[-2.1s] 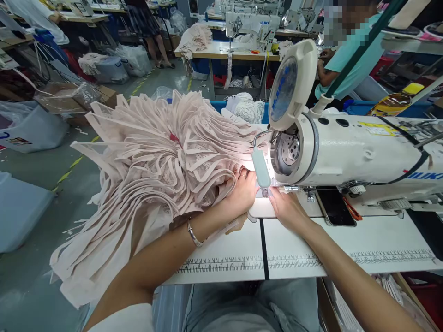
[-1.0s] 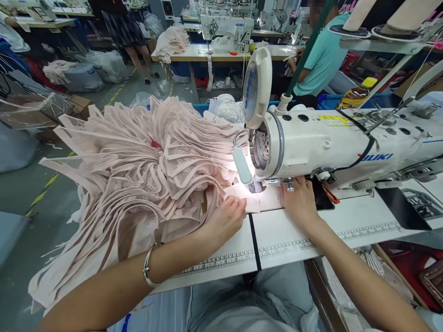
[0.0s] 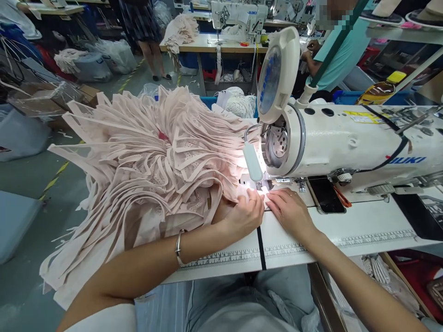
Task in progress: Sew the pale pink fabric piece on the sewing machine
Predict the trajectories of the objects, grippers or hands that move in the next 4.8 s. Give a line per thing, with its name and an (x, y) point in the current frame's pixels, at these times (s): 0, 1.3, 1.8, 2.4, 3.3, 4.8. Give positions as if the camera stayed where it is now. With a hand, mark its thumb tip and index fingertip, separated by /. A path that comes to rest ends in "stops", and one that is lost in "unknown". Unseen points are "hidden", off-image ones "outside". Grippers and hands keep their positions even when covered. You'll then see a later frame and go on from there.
pale pink fabric piece: (239, 193) (245, 195) (245, 192) (259, 194) (263, 192) (256, 189)
left hand: (254, 207)/(261, 197) (254, 209)/(265, 199) (255, 207)/(263, 201) (256, 202)/(258, 204) (258, 202)/(266, 194) (250, 192)/(253, 194)
right hand: (270, 200)/(267, 197) (269, 195)/(268, 197) (267, 201)/(265, 196) (272, 196)/(260, 191) (279, 194)/(261, 185) (277, 194)/(261, 189)

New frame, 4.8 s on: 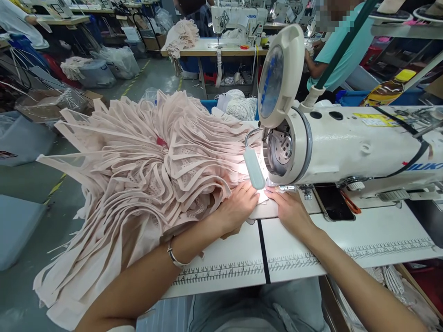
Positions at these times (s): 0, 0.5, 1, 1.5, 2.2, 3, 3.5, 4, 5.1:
pale pink fabric piece: (259, 195) (257, 201) (255, 195) (256, 195) (255, 193) (251, 186) (249, 183) (248, 182) (247, 179)
left hand: (253, 198)/(255, 201) (257, 203)/(260, 204) (257, 205)/(254, 212) (254, 204)/(257, 207) (249, 204)/(261, 204) (256, 198)/(259, 197) (257, 197)/(256, 191) stops
right hand: (281, 200)/(264, 194) (273, 202)/(266, 198) (271, 200)/(269, 208) (281, 206)/(267, 204) (280, 204)/(267, 205) (277, 203)/(264, 195) (278, 199)/(265, 190) (281, 200)/(268, 199) (279, 200)/(264, 191)

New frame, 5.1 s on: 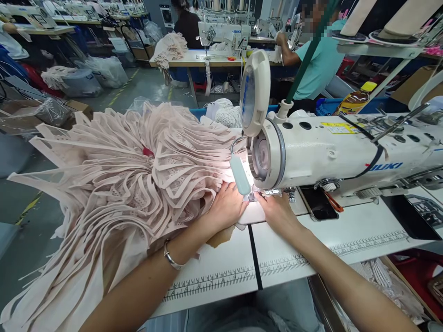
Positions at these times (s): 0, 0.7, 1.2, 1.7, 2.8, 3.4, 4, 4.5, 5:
pale pink fabric piece: hidden hidden hidden (208, 208) (249, 213) (238, 203) (238, 205) (237, 203) (236, 202)
left hand: (246, 200)/(246, 196) (245, 200)/(245, 195) (244, 196)/(242, 189) (198, 236)/(215, 224) (234, 217)/(251, 211) (248, 214)/(254, 208) (243, 217)/(258, 209) (246, 217)/(255, 210) (248, 214)/(254, 211)
right hand: (269, 204)/(254, 196) (266, 203)/(253, 195) (256, 201)/(252, 195) (279, 186)/(275, 181) (272, 207)/(265, 208) (269, 200)/(264, 201) (262, 204)/(262, 207) (262, 202)/(261, 207) (260, 213)/(253, 202)

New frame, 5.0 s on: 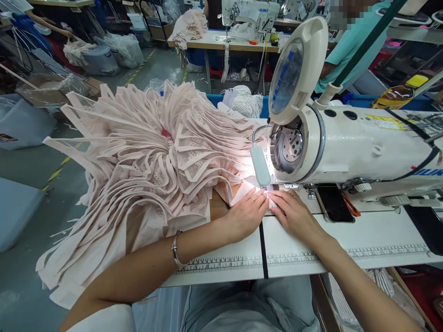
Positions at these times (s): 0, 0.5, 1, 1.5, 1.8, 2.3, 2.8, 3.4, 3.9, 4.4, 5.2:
pale pink fabric piece: (248, 193) (256, 196) (258, 196) (258, 194) (259, 192) stops
left hand: (260, 206)/(265, 203) (266, 210)/(272, 201) (265, 207)/(272, 198) (264, 205)/(271, 198) (264, 202)/(269, 196) (263, 201)/(269, 195) (252, 196)/(257, 198) (255, 197)/(259, 194) (259, 202)/(259, 204) (259, 201)/(261, 201) (250, 199)/(260, 200)
right hand: (272, 206)/(265, 195) (279, 199)/(265, 191) (285, 199)/(266, 189) (283, 199)/(265, 187) (284, 198)/(265, 187) (282, 197)/(265, 188) (284, 199)/(266, 193) (282, 199)/(270, 195) (272, 202)/(268, 202) (275, 199)/(271, 202) (282, 203)/(268, 203)

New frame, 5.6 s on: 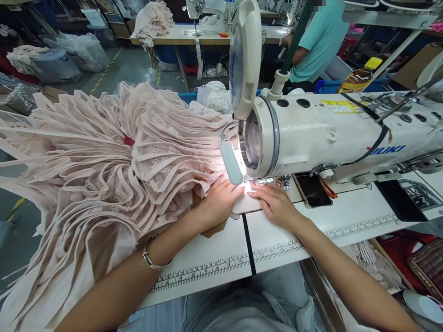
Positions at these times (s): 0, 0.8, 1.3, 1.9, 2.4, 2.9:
pale pink fabric piece: (237, 184) (229, 177) (226, 172) (226, 172) (225, 169) (224, 169)
left hand: (235, 193)/(241, 195) (239, 188)/(239, 186) (237, 188)/(238, 191) (242, 191)/(242, 185) stops
right hand: (264, 198)/(249, 195) (262, 194)/(246, 187) (259, 186)/(249, 184) (267, 191)/(248, 184) stops

